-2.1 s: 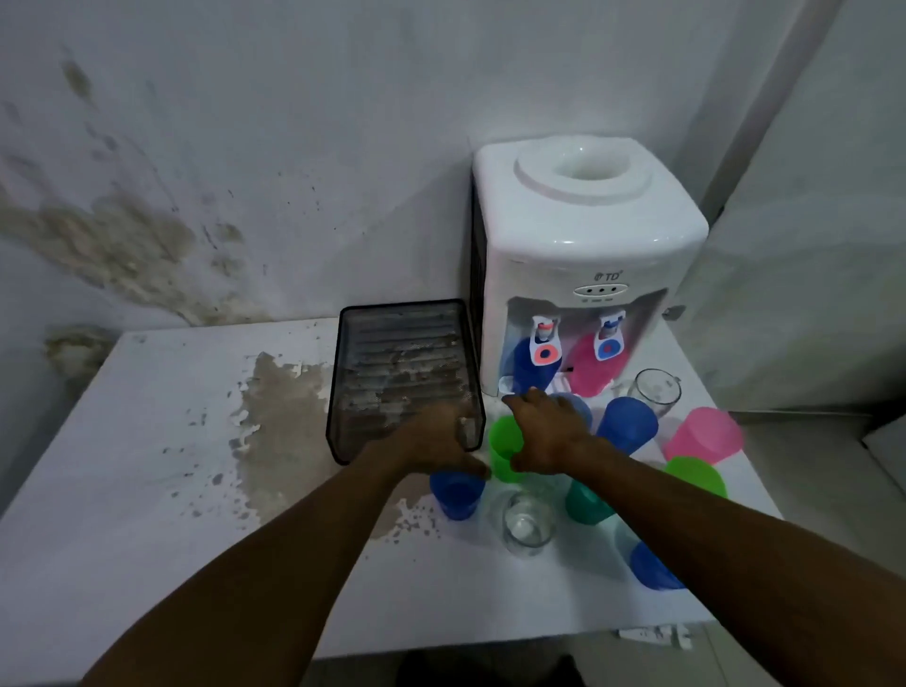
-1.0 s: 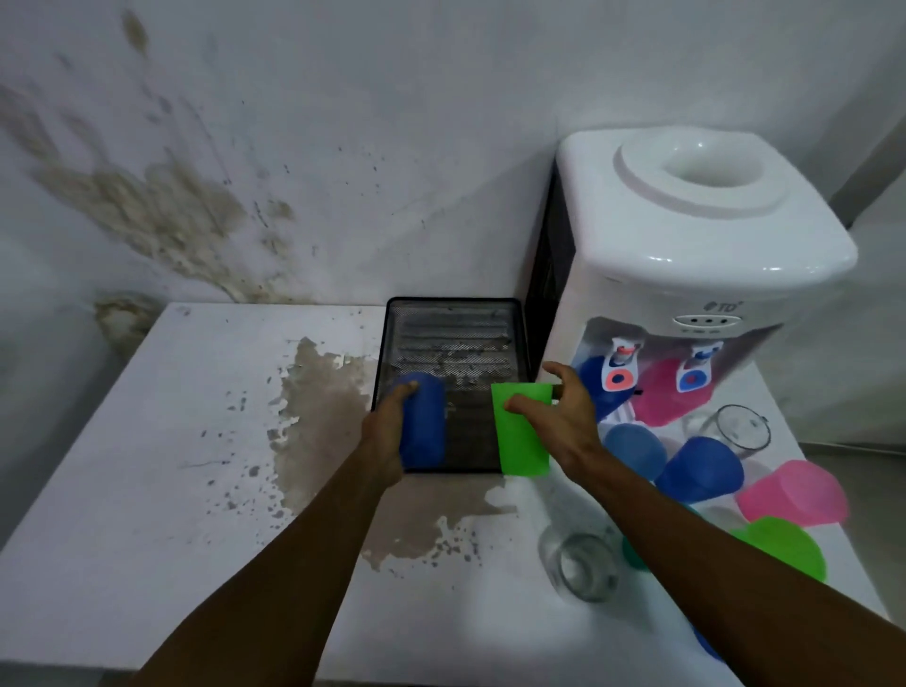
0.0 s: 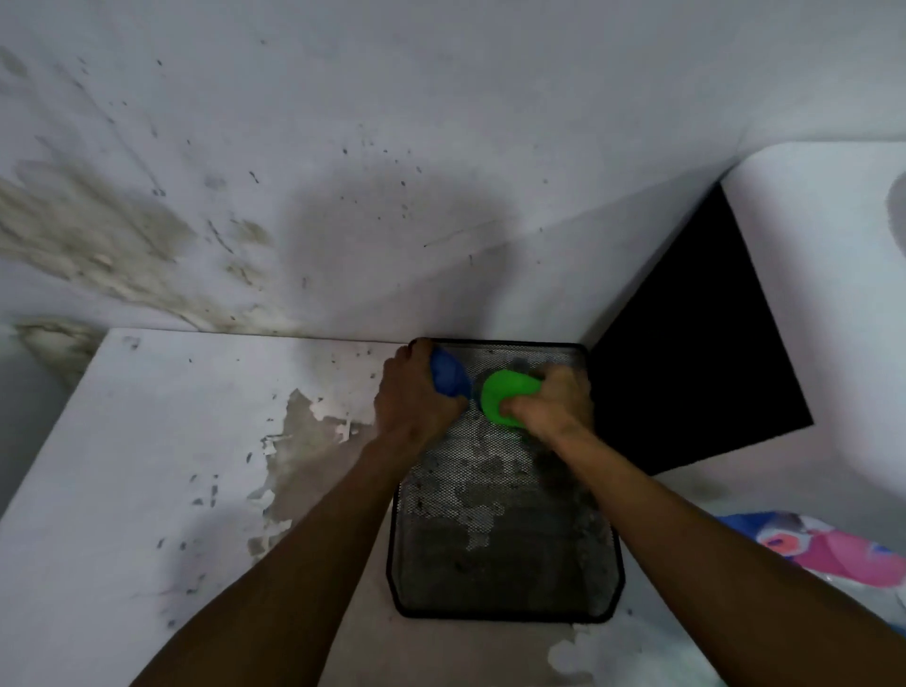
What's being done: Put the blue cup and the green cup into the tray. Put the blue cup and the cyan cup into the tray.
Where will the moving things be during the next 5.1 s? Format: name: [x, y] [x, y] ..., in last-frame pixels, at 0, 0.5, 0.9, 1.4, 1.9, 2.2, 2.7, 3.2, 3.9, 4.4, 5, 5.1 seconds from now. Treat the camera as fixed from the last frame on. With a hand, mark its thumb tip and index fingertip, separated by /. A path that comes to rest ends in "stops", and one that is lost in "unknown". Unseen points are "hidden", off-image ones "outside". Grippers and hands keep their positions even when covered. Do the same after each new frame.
green plastic cup: [508, 397] [490, 367] [495, 365] [508, 370] stops
light blue plastic cup: [794, 650] [794, 650] [794, 650] [794, 650] [794, 650] [794, 650] [791, 654] [692, 638] [492, 525] [449, 452] [453, 419] [454, 417]
teal plastic cup: outside outside outside outside outside outside outside outside [588, 561] [533, 470] [500, 424] [498, 423]
left hand: [468, 401]/[436, 352] [467, 391]/[436, 343] [469, 390]/[429, 330] [480, 470]/[420, 399] [601, 628]/[599, 614] outside/[727, 628] outside/[769, 597] outside/[665, 598] [516, 518]/[495, 497] [471, 454]/[425, 421] [468, 451]/[430, 387] [467, 448]/[429, 383]
right hand: [494, 406]/[524, 379] [491, 385]/[509, 331] [485, 398]/[508, 330] [535, 487]/[555, 442] [658, 668]/[665, 633] outside outside outside/[860, 679] [594, 545]/[630, 499] [531, 454]/[517, 463] [506, 438]/[532, 401] [509, 435]/[533, 388]

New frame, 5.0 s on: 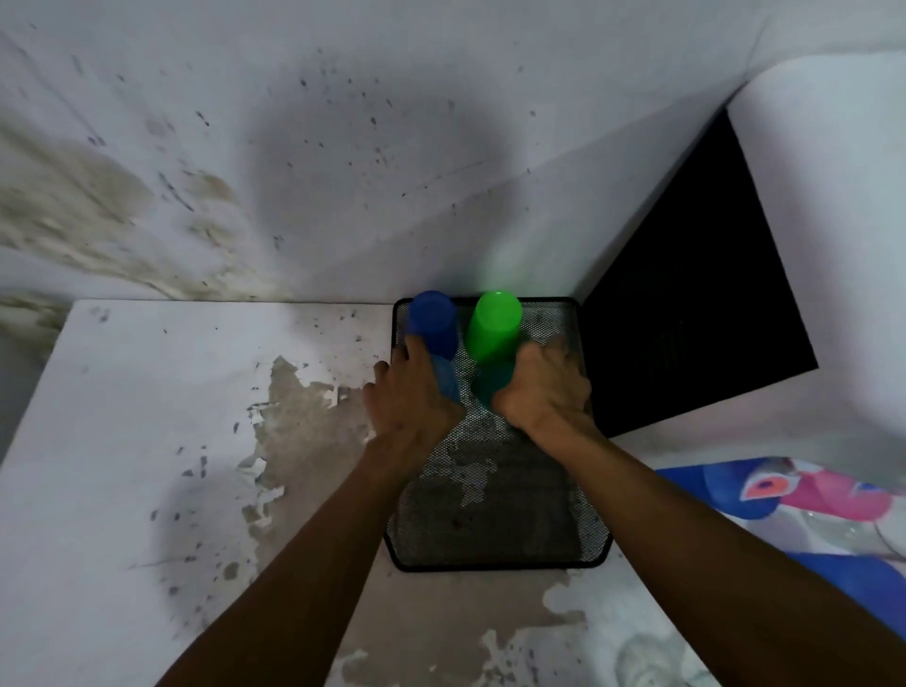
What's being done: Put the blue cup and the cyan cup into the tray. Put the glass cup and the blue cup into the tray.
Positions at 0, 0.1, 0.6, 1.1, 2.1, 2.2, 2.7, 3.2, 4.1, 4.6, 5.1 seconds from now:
teal plastic cup: [491, 382] [489, 381] [497, 378] [516, 392] stops
clear glass mug: [651, 663] [651, 663] [651, 663] [651, 663] [651, 663] [660, 676] [667, 665] [574, 581] [586, 329] [556, 336] [559, 340]
dark blue plastic cup: outside outside outside outside outside outside outside outside [646, 572] [625, 510] [618, 499]
left hand: [459, 411]/[417, 348] [458, 408]/[416, 343] [459, 403]/[407, 338] [488, 422]/[412, 337] outside/[729, 673] outside/[724, 681] outside [638, 617]/[619, 607] [593, 371]/[619, 302] [559, 348]/[592, 308] [593, 361]/[598, 312]
right hand: [498, 396]/[523, 358] [500, 393]/[524, 345] [495, 400]/[529, 332] [508, 446]/[569, 343] outside outside outside outside/[863, 678] [587, 566]/[628, 504] [564, 521]/[605, 464] [564, 512]/[615, 445]

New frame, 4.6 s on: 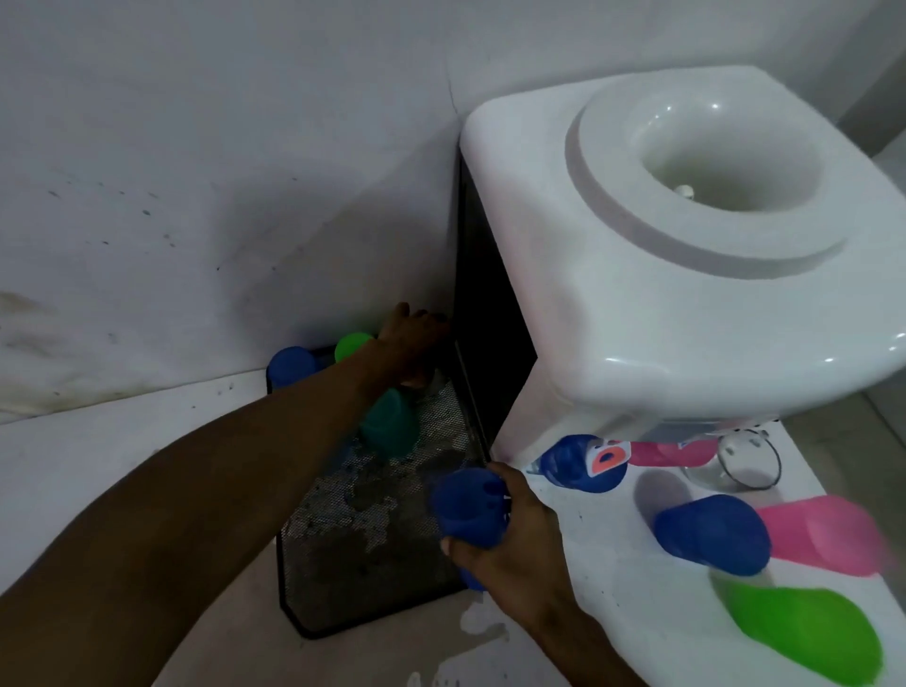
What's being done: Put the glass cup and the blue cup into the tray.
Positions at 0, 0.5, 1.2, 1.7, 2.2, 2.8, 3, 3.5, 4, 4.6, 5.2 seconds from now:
teal plastic cup: [389, 424] [389, 424] [388, 422] [373, 423] [372, 423] [353, 419] [353, 419] [353, 419] [365, 416] [378, 420] [373, 421]
clear glass mug: [429, 361] [428, 365] [417, 357] [417, 357] [417, 357] [403, 349] [407, 351] [401, 352] [419, 353] stops
dark blue plastic cup: [471, 518] [466, 509] [429, 481] [403, 424] [408, 416] [412, 418] [412, 418] [412, 418] [423, 414] [424, 414] [432, 407]
left hand: [420, 374]/[446, 329] [448, 379]/[450, 332] [382, 448]/[396, 374] [364, 439]/[379, 377] [364, 436]/[377, 374] [347, 377]/[344, 334] [343, 373]/[341, 336] [349, 377]/[348, 339] [368, 444]/[373, 377] [371, 448]/[374, 364] [614, 595]/[600, 551]
right hand: [430, 544]/[469, 475] [433, 534]/[474, 455] [407, 471]/[430, 468] [409, 448]/[440, 390] [412, 439]/[435, 375] [391, 361]/[402, 333] [396, 361]/[416, 338] [378, 337]/[433, 313] [424, 439]/[431, 380] [411, 470]/[435, 378] [633, 636]/[632, 566]

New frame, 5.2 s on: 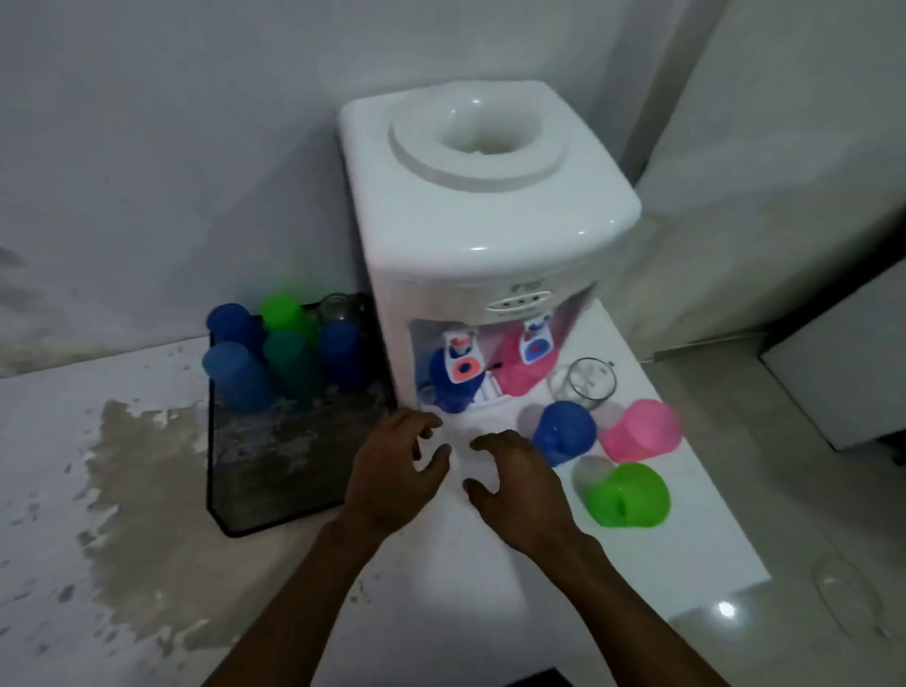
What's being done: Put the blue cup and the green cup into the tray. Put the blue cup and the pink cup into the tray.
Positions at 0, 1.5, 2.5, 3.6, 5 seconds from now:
dark blue plastic cup: [563, 432] [355, 484] [256, 422] [243, 423] [242, 429]
green plastic cup: [628, 496] [449, 488] [321, 415] [310, 411] [305, 411]
left hand: [451, 450]/[444, 422] [367, 455]/[348, 460] [254, 441]/[220, 396] [272, 447]/[199, 394] [490, 393]/[442, 359]
right hand: [461, 476]/[469, 434] [427, 490]/[452, 443] [289, 426]/[315, 393] [295, 438]/[322, 362] [500, 372]/[540, 345]

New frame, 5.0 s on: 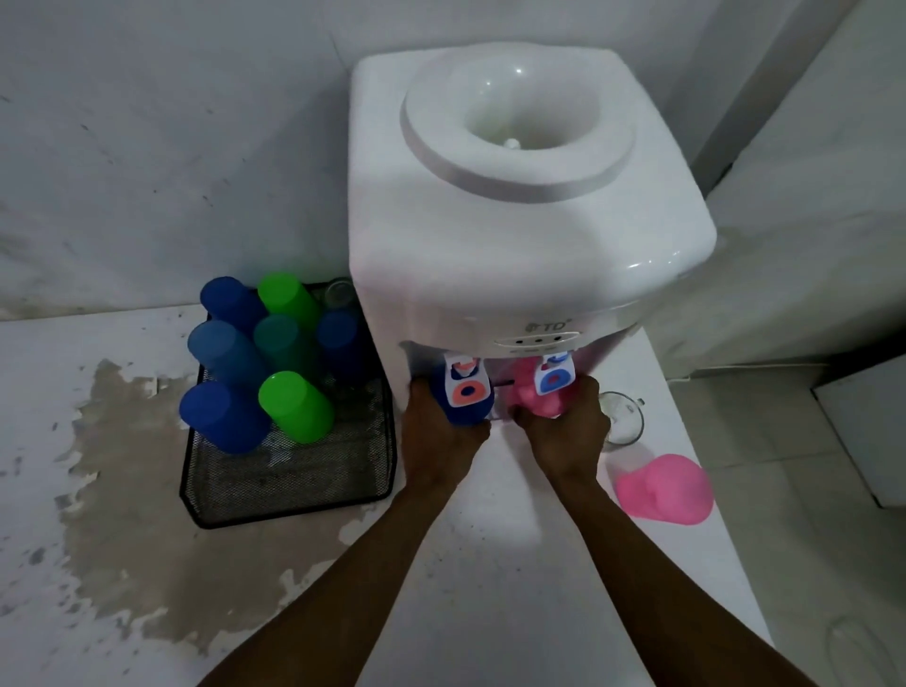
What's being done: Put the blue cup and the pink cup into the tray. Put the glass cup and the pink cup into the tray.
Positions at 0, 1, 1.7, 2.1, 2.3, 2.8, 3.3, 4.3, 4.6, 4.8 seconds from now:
dark blue plastic cup: [462, 398] [286, 499] [264, 483] [309, 463] [337, 448] [344, 457] [351, 454] stops
pink plastic cup: [539, 390] [362, 467] [332, 400] [347, 393] stops
clear glass mug: [619, 419] [619, 419] [619, 419] [619, 419] [619, 419] [619, 419] [619, 419] [606, 419] [575, 465] [512, 513]
pink plastic cup: [664, 490] [664, 490] [664, 490] [664, 490] [664, 490] [664, 490] [664, 490] [645, 484] [639, 499] [592, 510]
left hand: [496, 422]/[448, 372] [293, 489]/[278, 475] [271, 500]/[245, 457] [334, 488]/[285, 426] [365, 478]/[325, 423] [371, 479]/[331, 436] [446, 494]/[406, 443] [631, 453]/[597, 397] [607, 503]/[566, 441] [545, 551]/[505, 484]
right hand: [511, 400]/[563, 374] [343, 457]/[380, 439] [325, 396]/[334, 354] [331, 442]/[342, 390] [371, 477]/[398, 422] [421, 504]/[439, 462] [495, 509]/[516, 466] [634, 510]/[695, 472] [624, 530]/[680, 490] [572, 547]/[622, 493]

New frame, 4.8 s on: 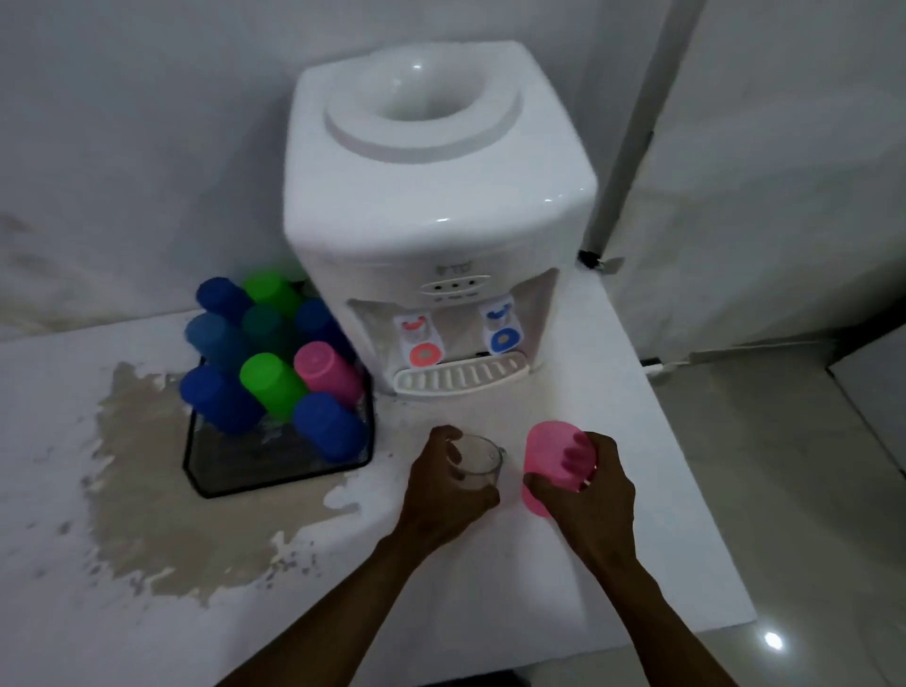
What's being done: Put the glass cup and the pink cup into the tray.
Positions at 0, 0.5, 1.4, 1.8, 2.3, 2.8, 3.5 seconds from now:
clear glass mug: [473, 463] [263, 484] hidden hidden [192, 452] stops
pink plastic cup: [556, 465] [389, 503] [311, 496] [269, 467] [254, 433] [275, 447] [275, 443]
left hand: [501, 492]/[466, 437] [293, 512]/[252, 457] [218, 474]/[236, 436] [209, 500]/[242, 440] [179, 465]/[155, 422] [223, 462]/[197, 432] [219, 462]/[191, 423]
right hand: [520, 483]/[569, 435] [333, 537]/[374, 458] [243, 495]/[290, 458] [198, 496]/[245, 438] [219, 445]/[225, 388] [248, 440]/[241, 403] [259, 459]/[239, 403]

